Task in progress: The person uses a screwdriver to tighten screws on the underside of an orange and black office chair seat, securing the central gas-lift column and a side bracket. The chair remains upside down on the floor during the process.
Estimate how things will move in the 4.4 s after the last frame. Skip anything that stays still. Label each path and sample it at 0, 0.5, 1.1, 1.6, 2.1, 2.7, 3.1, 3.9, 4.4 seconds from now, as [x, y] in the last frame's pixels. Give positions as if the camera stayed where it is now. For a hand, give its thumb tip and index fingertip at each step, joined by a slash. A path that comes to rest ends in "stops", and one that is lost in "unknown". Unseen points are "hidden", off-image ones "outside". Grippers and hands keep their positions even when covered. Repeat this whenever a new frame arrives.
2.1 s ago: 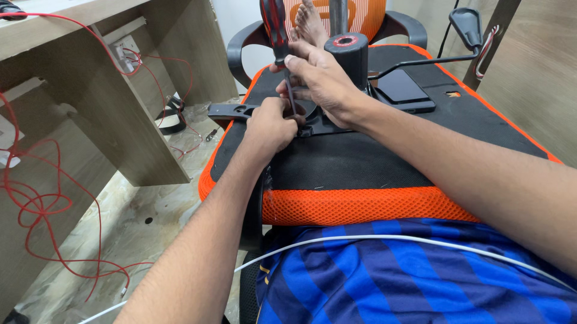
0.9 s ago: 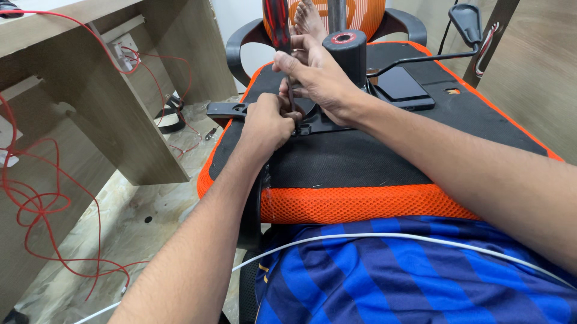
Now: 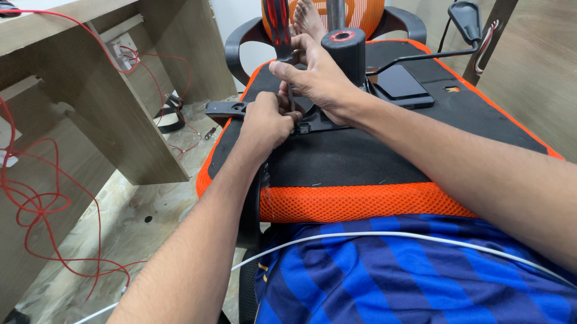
left hand: [298, 117]/[292, 114] [300, 118]/[296, 114] [296, 118]/[295, 112] [297, 119]/[296, 112] [294, 120]/[297, 110] [301, 113]/[296, 109] [289, 117]/[302, 104] [297, 115]/[293, 111] [298, 113]/[294, 110]
right hand: [274, 67]/[281, 51] [275, 62]/[284, 47] [278, 53]/[272, 50] [280, 57]/[274, 46] [282, 56]/[272, 53] [281, 52]/[275, 54] [282, 56]/[272, 50] [275, 69]/[273, 61] [274, 67]/[275, 56]

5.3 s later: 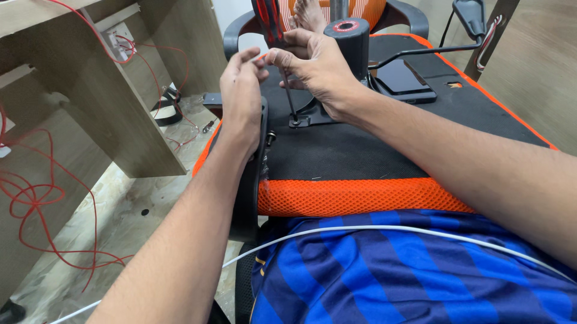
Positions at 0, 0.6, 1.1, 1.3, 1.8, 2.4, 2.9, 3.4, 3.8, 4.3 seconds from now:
red and black screwdriver: [275, 40] [277, 34] [280, 36] [285, 36] [278, 38] [292, 32] [294, 32] [287, 35] [296, 21] [438, 13]
left hand: [259, 55]/[266, 44] [283, 24]/[292, 30] [294, 18]/[287, 35] [301, 24]/[297, 53] [295, 40]/[279, 43] [307, 25]/[297, 46] [308, 30]/[307, 61] [299, 37]/[304, 45] [300, 14]/[316, 19] [396, 88]/[398, 94]
right hand: [272, 53]/[273, 43] [287, 99]/[285, 101] [295, 102]/[298, 100] [296, 103]/[299, 104] [300, 106]/[300, 100] [305, 106]/[309, 106] [297, 104]/[300, 108] [288, 70]/[282, 66] [307, 46]/[298, 32] outside/[424, 20]

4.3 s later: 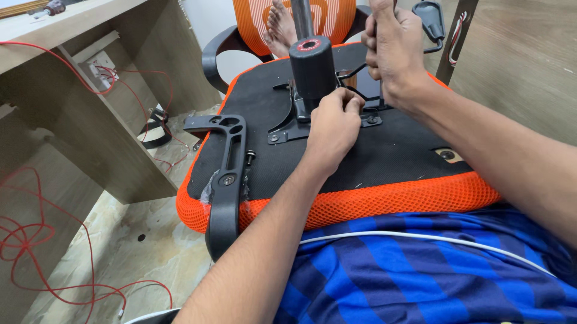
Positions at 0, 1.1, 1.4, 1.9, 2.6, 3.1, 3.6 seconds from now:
red and black screwdriver: [384, 27] [379, 28] [373, 28] [395, 26] [383, 26] [367, 34] [382, 33]
left hand: [356, 98]/[360, 103] [357, 102]/[360, 101] [357, 102]/[359, 100] [355, 102]/[359, 101] [375, 101]/[377, 102] [376, 102]/[378, 106] [376, 103]/[379, 99]
right hand: outside/[374, 34] [373, 4]/[373, 30] [367, 11]/[364, 23] outside/[387, 24] [359, 3]/[369, 5] outside/[365, 25] outside/[378, 10]

